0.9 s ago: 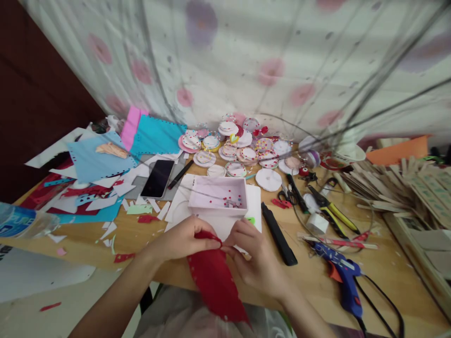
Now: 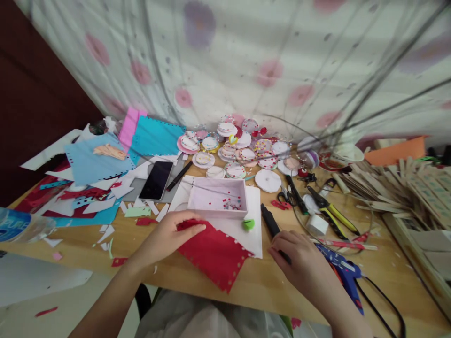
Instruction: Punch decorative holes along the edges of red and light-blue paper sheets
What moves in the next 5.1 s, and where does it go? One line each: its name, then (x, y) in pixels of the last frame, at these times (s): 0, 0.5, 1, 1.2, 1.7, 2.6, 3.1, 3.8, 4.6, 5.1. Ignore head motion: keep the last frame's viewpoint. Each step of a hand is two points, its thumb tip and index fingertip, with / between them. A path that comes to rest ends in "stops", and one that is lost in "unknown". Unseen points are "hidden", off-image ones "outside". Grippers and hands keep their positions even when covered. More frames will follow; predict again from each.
red paper sheet with punched edges: (214, 253) (214, 238) (212, 277) (221, 274) (219, 265) (220, 269) (219, 278) (225, 280) (227, 285) (229, 281)
small green hole punch: (249, 224) (252, 226) (268, 232) (244, 232) (230, 229) (229, 237) (228, 242) (230, 239) (230, 242) (231, 236)
pale pink paper box: (218, 198) (218, 198) (232, 233) (234, 218) stops
large black utility knife: (272, 226) (279, 235) stops
left hand: (204, 226)/(207, 225) (202, 216)/(206, 216) (202, 245)/(206, 249) (205, 233)/(210, 230) (212, 234)/(220, 229) (213, 235)/(220, 231) (217, 232)/(220, 236) (220, 232)/(223, 236) (228, 261)/(229, 226) (232, 255)/(230, 232)
right hand: (269, 248)/(273, 258) (252, 231)/(253, 223) (268, 243)/(268, 224) (248, 241)/(243, 223) (233, 237)/(229, 227) (230, 248)/(230, 236) (231, 255)/(226, 238) (227, 254)/(224, 238) (227, 251)/(227, 242) (230, 243)/(227, 235)

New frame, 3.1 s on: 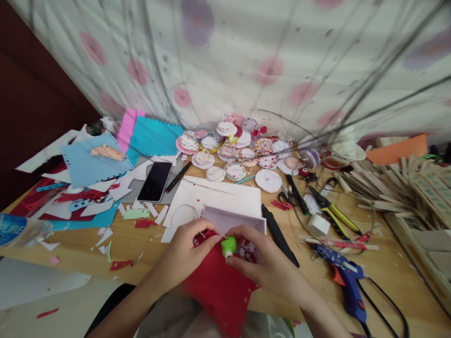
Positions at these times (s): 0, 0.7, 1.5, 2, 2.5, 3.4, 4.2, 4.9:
red paper sheet with punched edges: (220, 284) (226, 285) (228, 290) (230, 286) (222, 267) (206, 254) (195, 226) (228, 274)
small green hole punch: (228, 247) (230, 244) (231, 246) (231, 240) (240, 225) (280, 250) (255, 219) (257, 212)
pale pink paper box: (234, 222) (234, 222) (234, 222) (234, 222) (234, 222) (234, 222) (224, 191) (224, 194)
left hand: (217, 235)/(220, 239) (221, 235)/(224, 239) (229, 265)/(229, 228) (233, 258)/(230, 234) (214, 231)/(215, 229) (192, 225)/(192, 220) (176, 202)/(178, 197) (203, 233)/(207, 234)
right hand: (232, 258)/(227, 241) (228, 258)/(224, 241) (228, 254)/(227, 245) (231, 246)/(227, 238) (236, 235)/(234, 226) (269, 257)/(269, 242) (252, 220)/(256, 210) (264, 250)/(254, 246)

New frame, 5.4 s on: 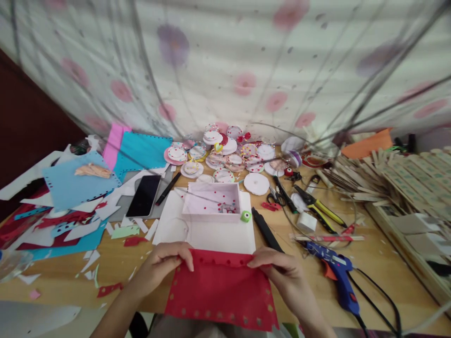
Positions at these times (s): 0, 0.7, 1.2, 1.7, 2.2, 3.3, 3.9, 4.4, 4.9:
red paper sheet with punched edges: (222, 288) (213, 293) (220, 292) (222, 292) (220, 297) (221, 306) (205, 286) (211, 281) (214, 288)
left hand: (183, 259)/(187, 274) (220, 262)/(215, 274) (222, 268)/(214, 284) (201, 256)/(195, 271) (210, 249)/(212, 261) (221, 257)/(217, 269) (194, 234)/(190, 248) (196, 237)/(200, 235) (219, 261)/(222, 270)
right hand: (258, 262)/(248, 269) (233, 267)/(230, 258) (237, 261)/(239, 269) (251, 266)/(253, 275) (231, 269)/(239, 289) (219, 265)/(228, 289) (235, 276)/(249, 301) (240, 264)/(231, 265) (234, 261)/(230, 263)

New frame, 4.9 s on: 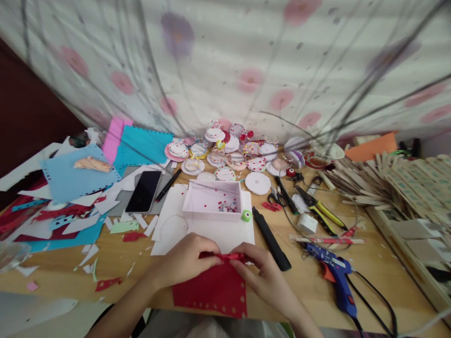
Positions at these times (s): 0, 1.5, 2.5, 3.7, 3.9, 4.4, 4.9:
red paper sheet with punched edges: (213, 286) (216, 292) (222, 302) (208, 232) (209, 227) stops
small green hole punch: (247, 216) (247, 216) (247, 216) (247, 216) (247, 216) (243, 201) (239, 194)
pale pink paper box: (213, 200) (213, 200) (213, 200) (143, 164) (134, 159) stops
left hand: (218, 259)/(221, 269) (228, 260)/(228, 267) (221, 260)/(222, 266) unknown
right hand: (234, 260)/(230, 262) (231, 254)/(231, 266) (244, 261)/(242, 272) (231, 253)/(224, 237) (243, 246)/(236, 235) (245, 205)/(243, 201) (264, 243)/(268, 231)

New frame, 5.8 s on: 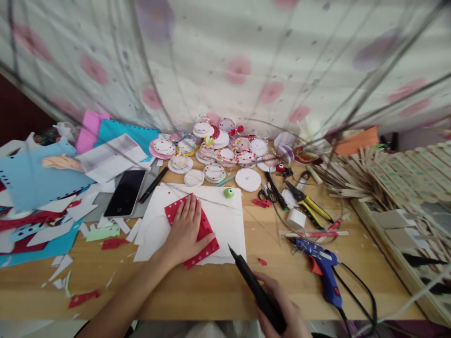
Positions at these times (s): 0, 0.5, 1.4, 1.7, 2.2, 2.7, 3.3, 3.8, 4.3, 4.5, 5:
large black utility knife: (258, 293) (248, 289) (244, 279) (244, 277) (243, 270) (244, 264) (254, 253) (258, 260) (259, 257) (260, 256) (261, 261)
left hand: (214, 234)/(202, 201) (215, 236)/(203, 200) (217, 242)/(202, 201) unknown
right hand: (257, 303)/(254, 276) (256, 305)/(251, 277) (252, 295)/(247, 268) (252, 293)/(247, 267) (251, 285)/(246, 262) (255, 280)/(248, 257) (258, 269)/(258, 248) (258, 270)/(261, 250) (260, 265)/(260, 250) (260, 264)/(260, 250) (262, 269)/(259, 254)

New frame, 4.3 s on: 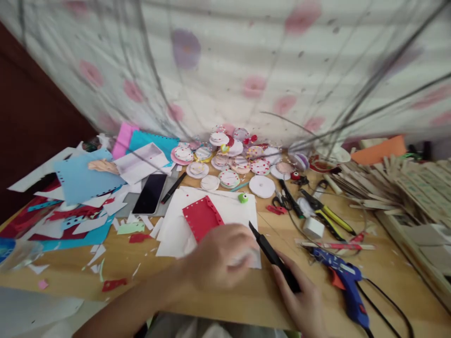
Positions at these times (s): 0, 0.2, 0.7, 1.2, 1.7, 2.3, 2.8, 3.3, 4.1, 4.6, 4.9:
red paper sheet with punched edges: (203, 219) (203, 219) (203, 219) (209, 218) (215, 217) (214, 223) (214, 222) (213, 222) (212, 221) stops
large black utility knife: (276, 259) (276, 259) (276, 264) (263, 274) (261, 273) (260, 275) (256, 266) stops
left hand: (237, 249)/(246, 249) (230, 248)/(235, 237) (227, 236)/(231, 237) (224, 239)/(231, 239) (230, 233)/(228, 211) (228, 245)/(226, 216) (228, 248)/(226, 216) (227, 237)/(225, 213) (223, 239)/(227, 221) (218, 252)/(230, 236) (217, 252)/(230, 237)
right hand: (276, 270)/(275, 256) (276, 269)/(276, 255) (278, 274)/(275, 260) (273, 287)/(267, 266) (267, 284)/(263, 262) (265, 285)/(262, 264) (261, 276)/(259, 256) (260, 274)/(257, 254) stops

